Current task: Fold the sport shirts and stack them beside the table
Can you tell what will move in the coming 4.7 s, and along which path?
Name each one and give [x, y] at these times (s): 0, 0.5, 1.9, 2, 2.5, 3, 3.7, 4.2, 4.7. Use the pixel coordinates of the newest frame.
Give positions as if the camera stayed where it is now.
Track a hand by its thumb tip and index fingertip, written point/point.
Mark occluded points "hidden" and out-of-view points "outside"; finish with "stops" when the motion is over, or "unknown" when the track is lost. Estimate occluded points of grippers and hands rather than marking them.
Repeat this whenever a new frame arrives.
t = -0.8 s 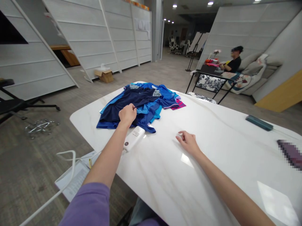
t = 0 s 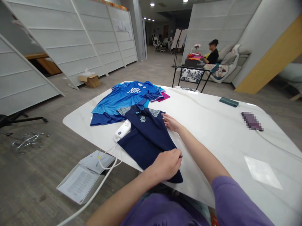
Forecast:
navy T-shirt with patterned shoulders: [149, 139] [175, 149] [188, 147] [187, 146] [179, 146] [178, 144] [196, 150] [193, 147] [189, 145]
left hand: [180, 158]/[181, 159] [171, 128]/[168, 123] [170, 167]/[169, 152] [164, 164]/[161, 151] [151, 161]/[149, 162] [156, 166]/[157, 167] [184, 172]/[188, 161] [180, 174]/[187, 159] [241, 216]/[236, 196]
right hand: [163, 117]/[161, 114] [209, 130]/[211, 123] [205, 174]/[205, 152] [197, 156]/[197, 141] [158, 111]/[162, 109] [162, 103]/[163, 104] [184, 110]/[184, 107] [191, 107]/[194, 105] [214, 116]/[216, 115]

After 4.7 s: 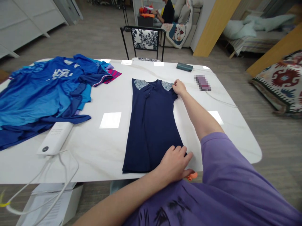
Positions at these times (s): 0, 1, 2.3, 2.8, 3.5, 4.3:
navy T-shirt with patterned shoulders: [152, 126] [146, 128] [145, 123] [144, 124] [145, 128] [145, 127]
left hand: [194, 171]/[190, 157] [162, 172]/[165, 164] [151, 172]/[155, 161] [153, 169]/[153, 161] [150, 169]/[151, 170] [143, 175]/[144, 166]
right hand: [172, 86]/[173, 85] [137, 80]/[137, 74] [143, 80]/[146, 78] [169, 159]/[165, 155] [174, 162]/[173, 161] [177, 164]/[172, 160]

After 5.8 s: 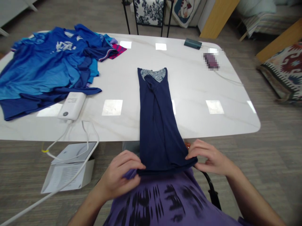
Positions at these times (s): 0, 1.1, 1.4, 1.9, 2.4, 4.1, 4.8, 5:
navy T-shirt with patterned shoulders: [159, 122] [155, 89] [155, 88] [155, 86] [155, 86] [230, 107] [233, 100] [233, 100]
bright blue Yantai marathon T-shirt: [45, 68] [45, 68] [45, 68] [45, 68] [45, 68] [45, 68] [33, 66] [44, 69]
left hand: [138, 168]/[145, 167] [139, 76]/[138, 71] [137, 71]/[136, 72] [141, 68]/[142, 66] [151, 82]/[149, 72] [182, 99]/[181, 90] [75, 82]/[73, 79] [73, 80]/[73, 80]
right hand: [194, 159]/[185, 159] [166, 72]/[168, 72] [167, 69]/[171, 70] [165, 69]/[165, 67] [164, 74]/[171, 70] [221, 86]/[222, 79] [104, 56]/[105, 57] [91, 46]/[91, 47]

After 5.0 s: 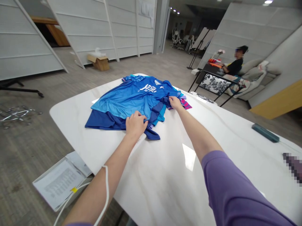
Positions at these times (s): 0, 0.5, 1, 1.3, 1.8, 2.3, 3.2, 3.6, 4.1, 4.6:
bright blue Yantai marathon T-shirt: [131, 99] [134, 97] [173, 148] [215, 194] [197, 192] [205, 187] [222, 193] [205, 189] [207, 189] [237, 212]
left hand: [147, 121]/[146, 120] [149, 117]/[146, 119] outside outside [205, 134]/[199, 125] [211, 146]/[205, 130] [169, 224]/[162, 208] [167, 225]/[161, 225] outside outside
right hand: [169, 98]/[167, 98] [176, 98]/[177, 92] [235, 143]/[227, 138] [294, 200]/[276, 188] [247, 156]/[246, 147] [259, 156]/[264, 150] outside/[239, 206] [179, 118]/[185, 118] [187, 109]/[187, 111] [247, 139]/[244, 141]

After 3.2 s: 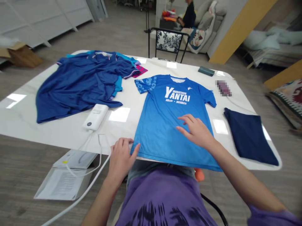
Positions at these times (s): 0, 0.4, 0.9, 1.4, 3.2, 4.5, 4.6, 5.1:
bright blue Yantai marathon T-shirt: [175, 119] [164, 121] [164, 119] [184, 123] [180, 124] [182, 121] [182, 120] [175, 124]
left hand: [138, 145]/[134, 143] [137, 147]/[134, 149] [141, 148]/[143, 148] [175, 161]/[179, 158] [224, 175]/[222, 166] [210, 157]/[215, 156] [206, 156]/[212, 155] [185, 165]/[184, 152]
right hand: [178, 129]/[175, 116] [133, 81]/[140, 80] [138, 71]/[140, 74] [187, 78]/[187, 81] [210, 94]/[212, 94] [215, 87]/[216, 83] [212, 82]/[211, 79] [165, 77]/[168, 74]

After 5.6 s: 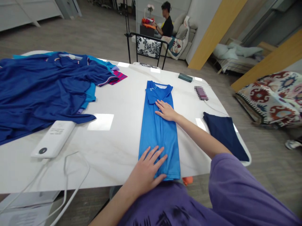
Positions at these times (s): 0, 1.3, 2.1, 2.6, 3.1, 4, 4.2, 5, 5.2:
bright blue Yantai marathon T-shirt: [159, 131] outside [164, 127] [219, 128] outside [232, 143] [226, 140] [187, 118] [187, 118]
dark blue polo shirt with striped trim: [47, 91] [47, 91] [47, 91] [47, 91] [47, 91] [47, 91] [47, 91] [34, 96] [33, 96]
left hand: [166, 174]/[169, 155] [154, 215]/[158, 207] [151, 107]/[147, 106] [180, 99]/[169, 83] [286, 118]/[272, 103] [212, 141]/[208, 124] [162, 128]/[157, 115] [78, 116]/[82, 116] [73, 114]/[77, 114]
right hand: [156, 110]/[156, 101] [218, 214]/[213, 214] [170, 111]/[172, 109] [215, 103]/[214, 100] outside [226, 127]/[227, 122] unknown

